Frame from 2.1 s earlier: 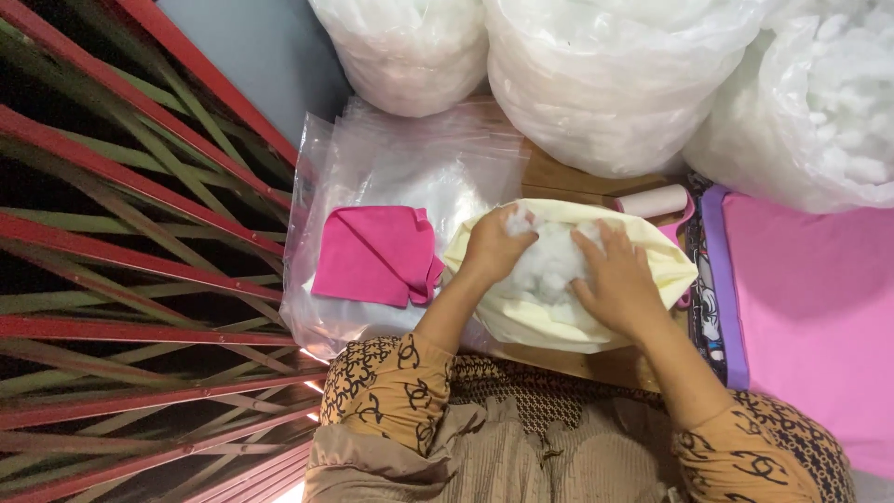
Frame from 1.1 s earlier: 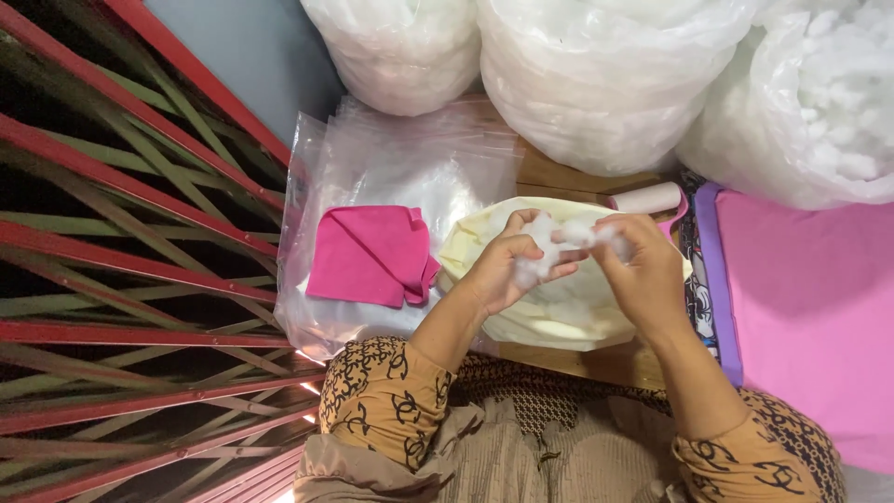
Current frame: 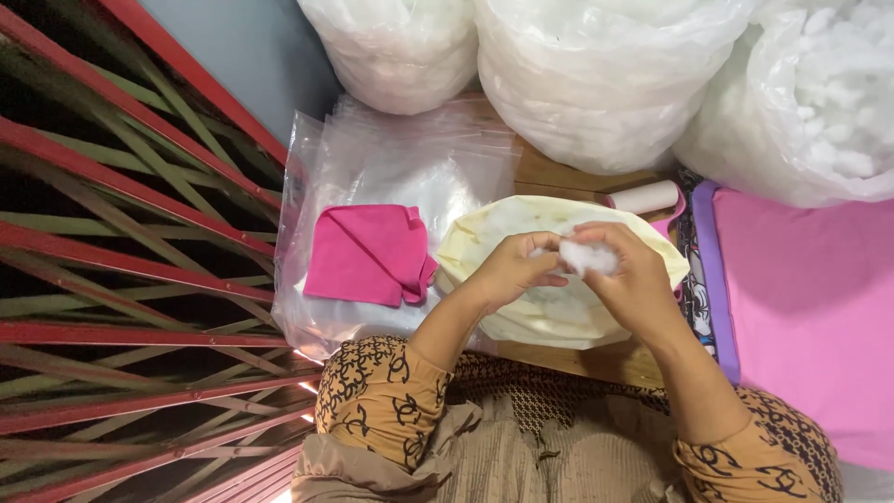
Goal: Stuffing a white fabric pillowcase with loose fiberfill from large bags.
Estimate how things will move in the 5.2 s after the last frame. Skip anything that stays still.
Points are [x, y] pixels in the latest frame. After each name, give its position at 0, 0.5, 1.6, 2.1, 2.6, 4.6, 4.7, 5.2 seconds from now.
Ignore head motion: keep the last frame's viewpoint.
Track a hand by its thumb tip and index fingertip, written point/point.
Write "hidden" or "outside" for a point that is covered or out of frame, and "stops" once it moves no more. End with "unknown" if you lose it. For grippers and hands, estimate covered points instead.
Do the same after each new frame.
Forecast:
white fiberfill clump: [587, 257] [558, 260] hidden hidden hidden hidden hidden hidden
white fiberfill clump: hidden hidden hidden hidden hidden outside outside [561, 227]
left hand: [559, 259]/[571, 246] [542, 293]/[540, 244] [541, 261]/[546, 226] [543, 288]/[535, 248] [559, 240]/[547, 213] outside outside [545, 231]/[551, 199]
right hand: [579, 271]/[575, 236] [561, 294]/[558, 248] [601, 277]/[607, 206] [563, 279]/[576, 239] [571, 259]/[571, 227] outside unknown

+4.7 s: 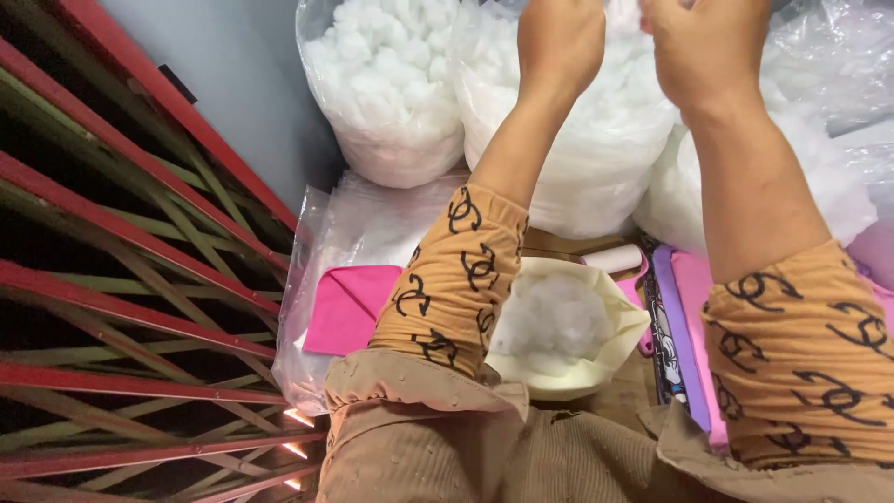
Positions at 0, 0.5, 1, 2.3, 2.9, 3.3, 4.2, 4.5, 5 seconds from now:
white fiberfill clump: [623, 20] [524, 286] [537, 308] [555, 310] [537, 308] [536, 313] [541, 314] [541, 310] [547, 304]
left hand: [584, 5]/outside [512, 289]/[516, 262] [506, 311]/[508, 286] [516, 324]/[520, 280] [520, 308]/[527, 291] [501, 316]/[517, 285] [509, 318]/[515, 290] [517, 317]/[515, 287] [532, 304]/[535, 291]

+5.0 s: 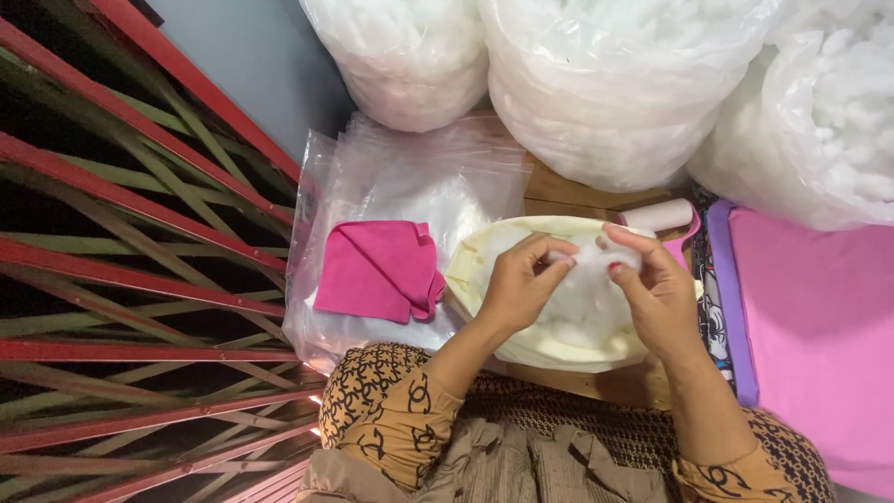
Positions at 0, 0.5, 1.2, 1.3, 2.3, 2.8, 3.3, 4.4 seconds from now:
white fiberfill clump: [590, 265] [559, 268] [574, 261] [576, 265] hidden hidden hidden hidden
left hand: [570, 265]/[576, 250] [524, 270]/[538, 249] [552, 259]/[557, 251] [545, 253]/[551, 245] [580, 280]/[569, 237] [571, 300]/[565, 253] [554, 285]/[558, 265] [571, 307]/[559, 246]
right hand: [614, 268]/[616, 226] [601, 294]/[574, 262] [588, 269]/[584, 261] [607, 266]/[607, 261] [617, 261]/[608, 233] [590, 284]/[587, 245] [602, 310]/[586, 254] [589, 310]/[574, 260]

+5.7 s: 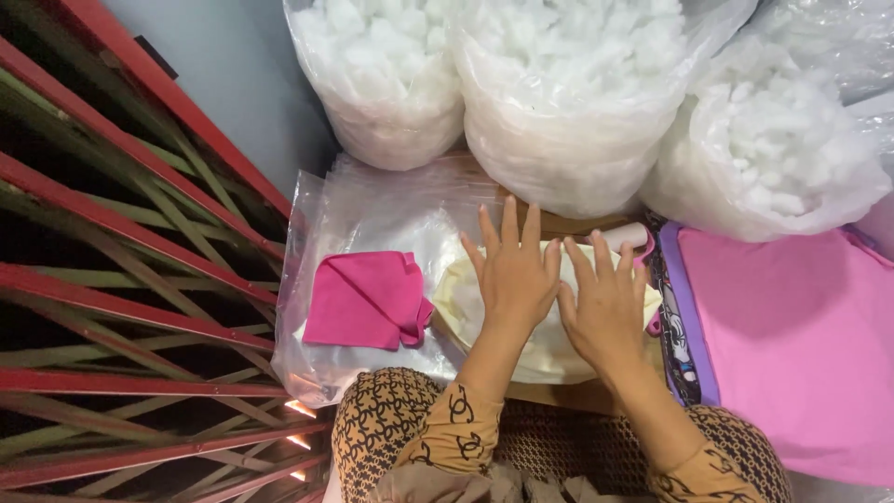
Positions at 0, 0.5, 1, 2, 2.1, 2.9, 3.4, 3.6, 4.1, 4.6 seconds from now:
white fiberfill clump: hidden hidden hidden hidden hidden hidden [615, 47] outside [578, 94] [533, 270]
left hand: [554, 245]/[533, 207] [553, 41]/[546, 16] outside [529, 309]/[522, 277] [526, 318]/[515, 286] [561, 235]/[532, 186] [595, 53]/[590, 45] outside [573, 67]/[562, 53] [526, 289]/[521, 262]
right hand: [561, 283]/[569, 238] [601, 47]/[634, 6] unknown

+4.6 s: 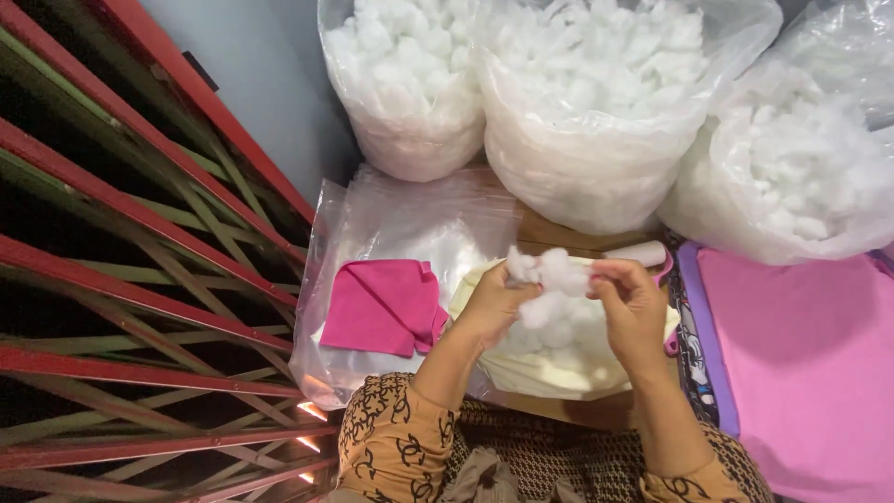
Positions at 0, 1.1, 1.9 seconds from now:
white fiberfill clump: [550, 274] [559, 288] [556, 291]
left hand: [542, 292]/[539, 267] [544, 302]/[549, 267] [543, 311]/[555, 274]
right hand: [597, 280]/[598, 266] [574, 302]/[586, 262] [574, 305]/[572, 284]

